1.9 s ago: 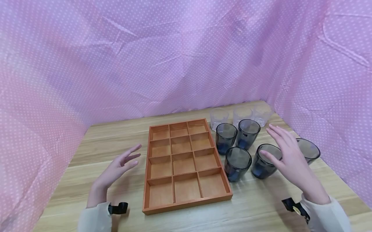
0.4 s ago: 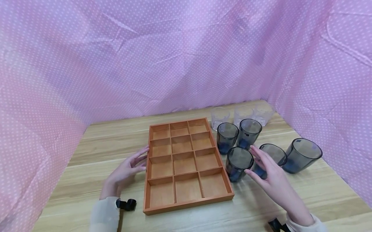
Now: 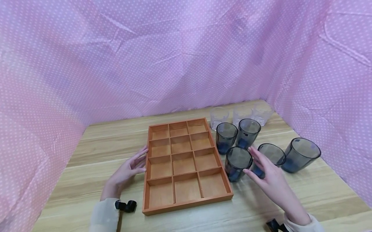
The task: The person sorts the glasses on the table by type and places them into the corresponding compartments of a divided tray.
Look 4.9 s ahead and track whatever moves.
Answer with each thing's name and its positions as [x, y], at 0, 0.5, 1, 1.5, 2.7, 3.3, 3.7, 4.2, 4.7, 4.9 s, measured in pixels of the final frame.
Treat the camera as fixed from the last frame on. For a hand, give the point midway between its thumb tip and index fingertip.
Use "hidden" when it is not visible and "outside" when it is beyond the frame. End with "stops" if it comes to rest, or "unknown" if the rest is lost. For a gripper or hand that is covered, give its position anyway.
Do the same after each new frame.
smoky gray glass tumbler: [238, 164] [238, 164] [238, 163] [238, 164] [217, 149] [194, 145] [181, 142] [168, 137] [161, 135] [159, 135]
right hand: [246, 159] [243, 160] [240, 161] [238, 162] [217, 145] [193, 140] [180, 137] [165, 132] [158, 129] [156, 128]

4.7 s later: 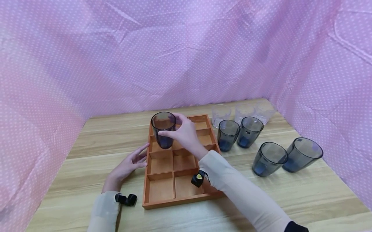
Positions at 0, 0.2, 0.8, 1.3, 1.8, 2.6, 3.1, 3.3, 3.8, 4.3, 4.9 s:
smoky gray glass tumbler: [164, 130] [162, 130] [160, 130] [161, 131] [161, 133] [160, 136] stops
right hand: [161, 124] [159, 123] [158, 122] [160, 122] [160, 124] [158, 130] [158, 132] [160, 131] [169, 130] [175, 135] [181, 139]

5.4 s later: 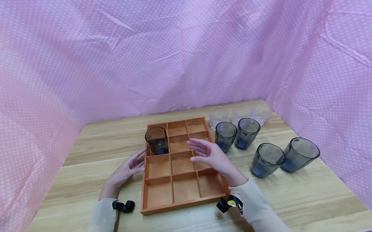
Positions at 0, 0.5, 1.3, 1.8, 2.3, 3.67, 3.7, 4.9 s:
right hand: [187, 150] [201, 153] [222, 156] [245, 148] [264, 145] [274, 155] [274, 156] [268, 156]

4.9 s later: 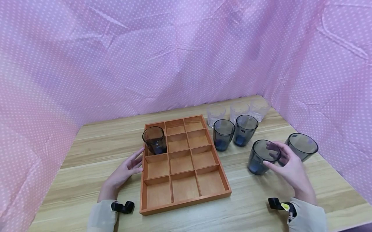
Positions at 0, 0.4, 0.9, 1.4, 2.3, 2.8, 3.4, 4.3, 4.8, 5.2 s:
smoky gray glass tumbler: [264, 157] [260, 155] [244, 151] [216, 145] [183, 132] [175, 131] [176, 134] [178, 134] stops
right hand: [267, 153] [262, 151] [246, 146] [219, 138] [182, 125] [174, 124] [174, 127] [175, 130] stops

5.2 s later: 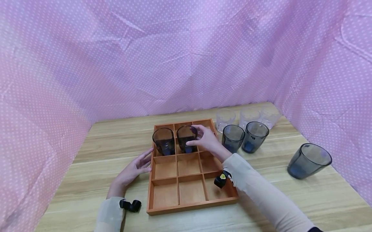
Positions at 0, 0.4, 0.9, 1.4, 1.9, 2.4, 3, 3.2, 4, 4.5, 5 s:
smoky gray glass tumbler: [309, 161] [309, 161] [309, 161] [309, 161] [309, 161] [309, 161] [309, 161] [309, 161] [309, 161] [308, 161] [294, 159]
right hand: [186, 135] [194, 138] [207, 144] [235, 152] [262, 167] [297, 158] [323, 152] [324, 154] [322, 159] [319, 159] [302, 154]

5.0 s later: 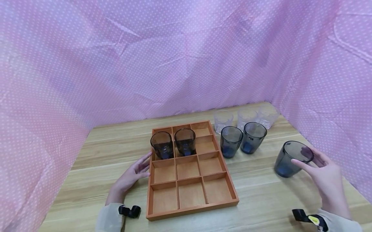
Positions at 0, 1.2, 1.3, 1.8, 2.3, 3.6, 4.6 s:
smoky gray glass tumbler: [293, 159] [254, 159] [251, 159] [235, 155] [220, 148] [207, 136] [205, 134]
right hand: [301, 154] [260, 152] [256, 152] [238, 149] [223, 141] [208, 129] [205, 129]

